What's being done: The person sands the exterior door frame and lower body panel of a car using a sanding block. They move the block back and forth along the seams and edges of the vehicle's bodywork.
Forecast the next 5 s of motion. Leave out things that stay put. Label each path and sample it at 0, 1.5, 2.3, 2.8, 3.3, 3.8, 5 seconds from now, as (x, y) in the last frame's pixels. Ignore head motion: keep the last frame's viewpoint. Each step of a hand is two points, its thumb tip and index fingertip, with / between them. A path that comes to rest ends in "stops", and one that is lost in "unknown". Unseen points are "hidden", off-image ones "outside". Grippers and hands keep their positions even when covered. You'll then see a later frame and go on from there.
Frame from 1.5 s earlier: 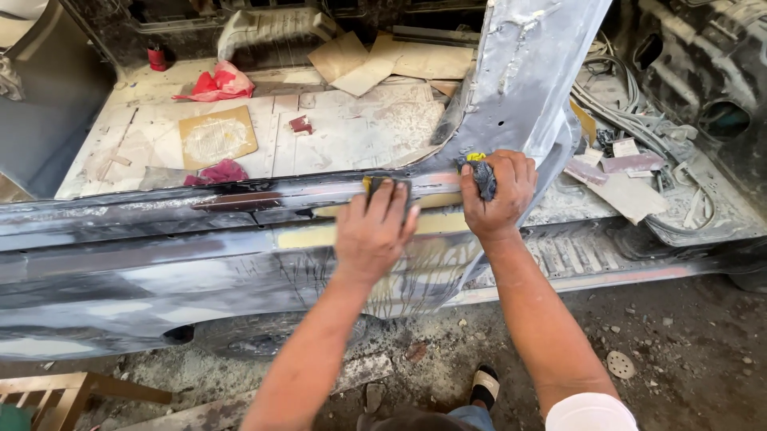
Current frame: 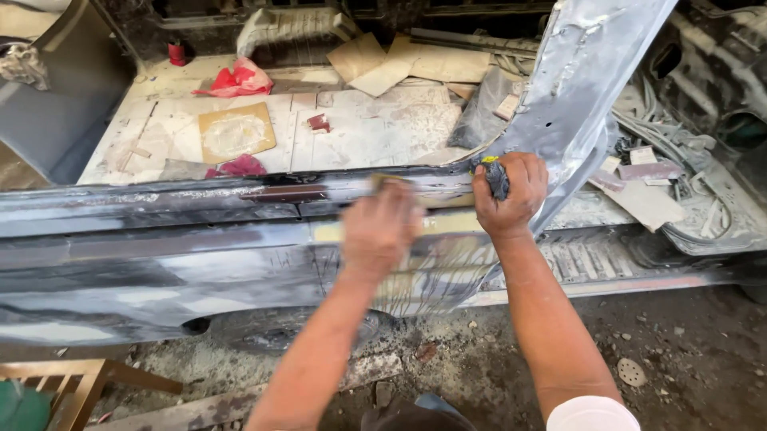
black and yellow sanding block: (391, 188) (412, 206) (421, 174) (434, 184) (430, 188) (450, 192) (352, 209)
gray and yellow rag: (494, 177) (434, 233) (501, 194) (500, 185) (505, 185) (548, 170) (516, 172)
left hand: (416, 209)/(400, 184) (410, 242)/(410, 208) (410, 208)/(427, 174) (429, 212)/(437, 184) (413, 210)/(428, 185) (434, 215)/(452, 193) (347, 226)/(355, 211)
right hand: (479, 167)/(495, 164) (421, 229)/(419, 182) (484, 194)/(490, 163) (490, 184)/(490, 162) (492, 183)/(493, 164) (543, 157)/(551, 147) (513, 153)/(521, 145)

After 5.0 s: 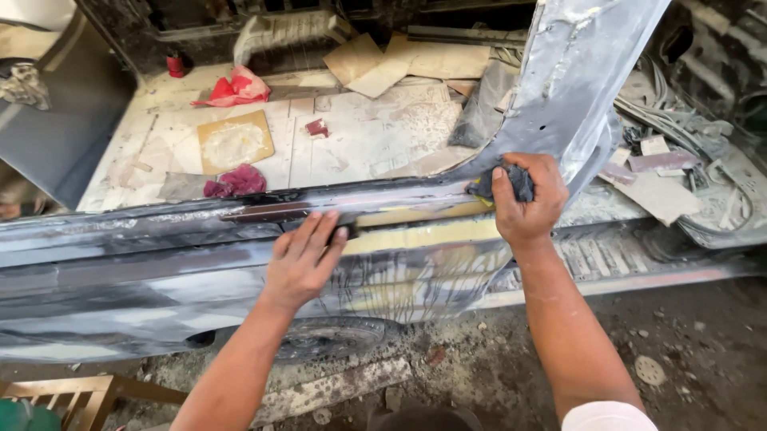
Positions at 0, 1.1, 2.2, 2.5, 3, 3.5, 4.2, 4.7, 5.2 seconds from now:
black and yellow sanding block: (337, 227) (393, 210) (463, 211) (390, 214) (440, 210) (426, 213) (472, 205) (390, 212) (384, 212)
gray and yellow rag: (506, 184) (507, 189) (508, 191) (521, 184) (551, 176) (561, 177) (542, 180) (523, 183) (521, 183)
left hand: (332, 245)/(340, 229) (386, 233)/(399, 210) (441, 237)/(456, 213) (383, 239)/(390, 217) (435, 234)/(443, 212) (418, 236)/(426, 217) (462, 229)/(470, 208) (390, 236)/(391, 213) (372, 240)/(384, 212)
right hand: (502, 164)/(510, 156) (501, 172)/(509, 164) (504, 181)/(512, 174) (518, 172)/(528, 165) (562, 155)/(559, 151) (572, 160)/(569, 151) (551, 162)/(552, 157) (529, 164)/(535, 160) (526, 165)/(532, 160)

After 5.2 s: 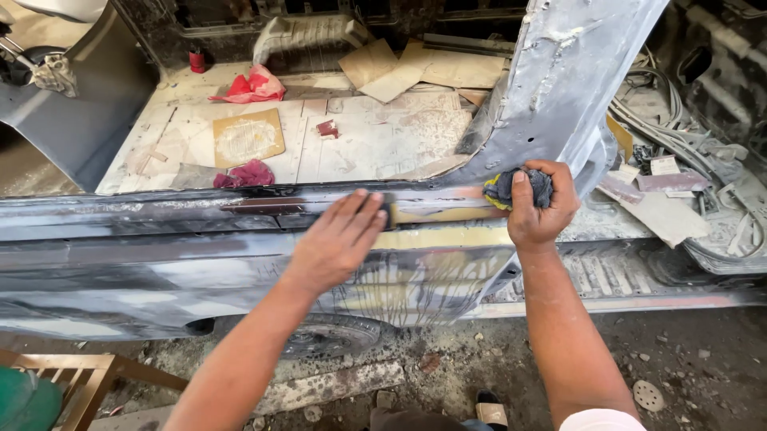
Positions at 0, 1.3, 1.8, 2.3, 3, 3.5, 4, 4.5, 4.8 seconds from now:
black and yellow sanding block: (378, 211) (342, 213) (339, 215) (417, 207) (495, 202) (348, 214) (342, 206) (368, 208) (279, 212)
gray and yellow rag: (516, 189) (512, 191) (511, 189) (531, 192) (582, 180) (569, 179) (522, 182) (505, 193) (413, 204)
left hand: (363, 238)/(377, 210) (331, 239)/(343, 213) (328, 233)/(336, 210) (413, 237)/(417, 208) (488, 226)/(498, 201) (348, 235)/(356, 211) (336, 228)/(342, 206) (354, 228)/(368, 205) (285, 234)/(280, 214)
right hand: (522, 172)/(529, 167) (516, 174)/(523, 169) (515, 173)/(522, 168) (537, 174)/(540, 170) (613, 157)/(595, 155) (587, 156)/(577, 154) (521, 167)/(537, 162) (490, 183)/(516, 173) (396, 201)/(411, 191)

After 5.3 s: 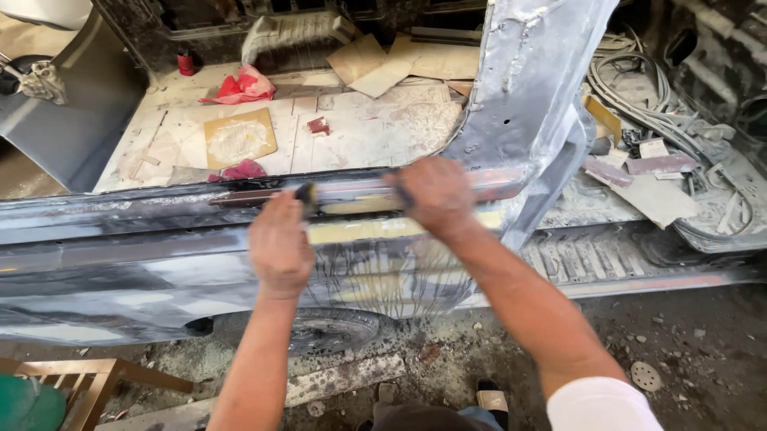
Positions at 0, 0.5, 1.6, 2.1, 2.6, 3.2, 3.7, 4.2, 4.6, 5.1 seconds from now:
black and yellow sanding block: (301, 199) (362, 199) (414, 211) (497, 198) (500, 199) (443, 200) (465, 201) (440, 197) (332, 211) (360, 220)
gray and yellow rag: (406, 192) (507, 167) (525, 167) (572, 164) (576, 185) (547, 193) (527, 196) (518, 195) (522, 194) (529, 203)
left hand: (291, 220)/(284, 200) (346, 216)/(362, 193) (412, 231)/(415, 217) (478, 219)/(480, 207) (484, 215)/(489, 206) (431, 221)/(440, 208) (452, 228)/(455, 213) (437, 217)/(432, 209) (332, 227)/(333, 217) (356, 236)/(360, 224)
right hand: (387, 179)/(406, 183) (489, 156)/(510, 156) (515, 155)/(519, 155) (603, 143)/(584, 143) (602, 182)/(597, 177) (516, 207)/(552, 184) (496, 208)/(523, 186) (490, 208)/(514, 188) (493, 206)/(517, 187) (532, 213)/(549, 190)

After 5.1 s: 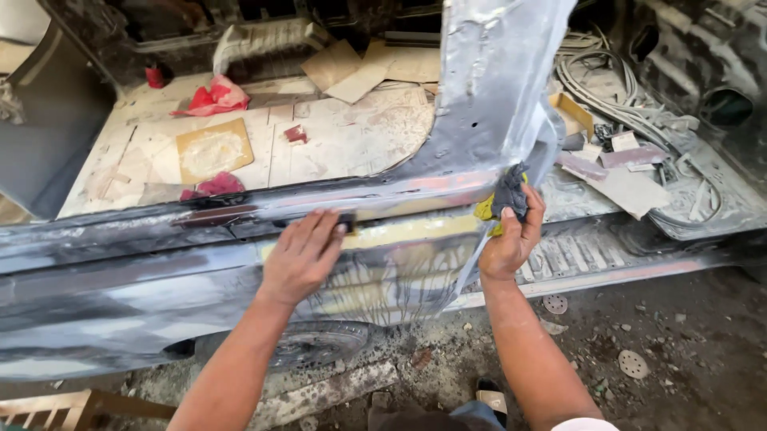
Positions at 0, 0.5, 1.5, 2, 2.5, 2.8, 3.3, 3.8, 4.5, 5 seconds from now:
black and yellow sanding block: (338, 223) (439, 199) (398, 212) (295, 226) (372, 206) (361, 205) (323, 206) (296, 208) (426, 189) (362, 206)
gray and yellow rag: (505, 199) (515, 196) (508, 200) (509, 194) (500, 193) (501, 196) (500, 193) (501, 193) (497, 190) (485, 172)
left hand: (334, 239)/(338, 227) (431, 219)/(428, 215) (393, 229)/(394, 221) (293, 240)/(294, 227) (368, 224)/(372, 209) (361, 222)/(367, 205) (317, 232)/(323, 208) (291, 229)/(300, 204) (429, 220)/(430, 188) (355, 229)/(364, 206)
right hand: (507, 208)/(523, 184) (529, 208)/(534, 183) (522, 208)/(528, 183) (500, 207)/(517, 185) (488, 206)/(504, 186) (488, 205)/(506, 186) (486, 204)/(504, 185) (487, 205)/(506, 186) (510, 202)/(519, 180) (476, 185)/(487, 165)

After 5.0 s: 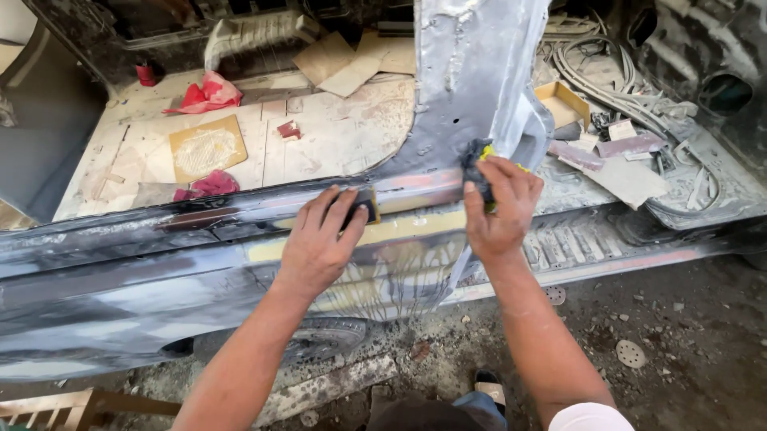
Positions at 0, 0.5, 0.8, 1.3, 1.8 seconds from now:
black and yellow sanding block: (357, 207) (180, 217) (207, 231) (219, 229) (295, 218)
gray and yellow rag: (482, 170) (241, 224) (379, 191) (345, 207) (429, 186)
left hand: (351, 230)/(359, 207) (210, 228)/(169, 218) (226, 245)/(199, 231) (240, 246)/(213, 229) (305, 238)/(291, 214)
right hand: (473, 183)/(484, 162) (238, 219)/(258, 221) (357, 172)/(373, 189) (326, 220)/(331, 217) (429, 166)/(430, 171)

